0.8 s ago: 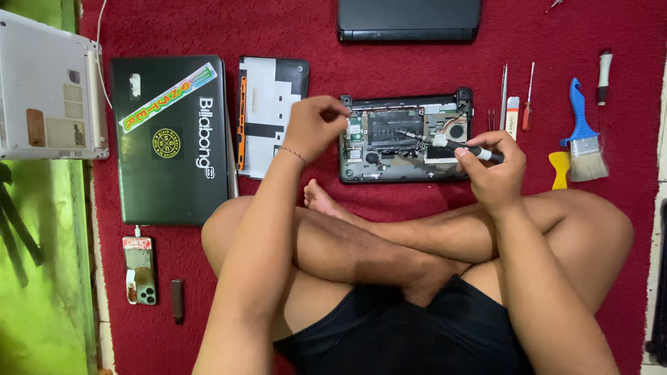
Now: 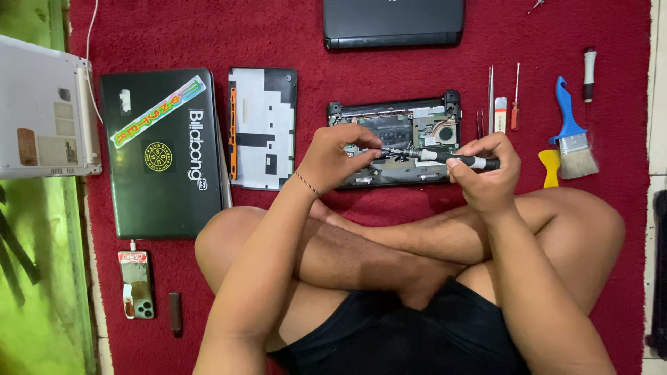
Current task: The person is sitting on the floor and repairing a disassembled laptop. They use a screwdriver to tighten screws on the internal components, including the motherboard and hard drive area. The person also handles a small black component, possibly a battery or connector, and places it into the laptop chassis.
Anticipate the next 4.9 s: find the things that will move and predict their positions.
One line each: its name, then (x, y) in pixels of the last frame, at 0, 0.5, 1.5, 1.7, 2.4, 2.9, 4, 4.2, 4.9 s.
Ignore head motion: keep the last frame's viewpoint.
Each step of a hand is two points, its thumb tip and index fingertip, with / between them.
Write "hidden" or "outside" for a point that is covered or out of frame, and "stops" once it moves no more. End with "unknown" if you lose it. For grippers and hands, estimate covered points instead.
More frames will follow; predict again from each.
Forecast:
black and white precision screwdriver: (442, 157) (443, 158) (443, 159) (443, 160) (402, 132) (374, 129) (343, 129) (337, 129) hidden
left hand: (378, 153)/(380, 145) (378, 153)/(381, 145) (378, 154)/(381, 145) (379, 155)/(382, 145) (338, 153)/(346, 144) (335, 156)/(336, 151) (352, 148)/(345, 98) (355, 141)/(352, 83) (363, 142)/(357, 82)
right hand: (448, 155)/(470, 153) (449, 155)/(471, 154) (449, 157)/(470, 155) (448, 157)/(471, 156) (402, 130)/(417, 121) (376, 130)/(385, 121) (349, 134)/(357, 114) (343, 128)/(342, 89) (343, 123)/(354, 99)

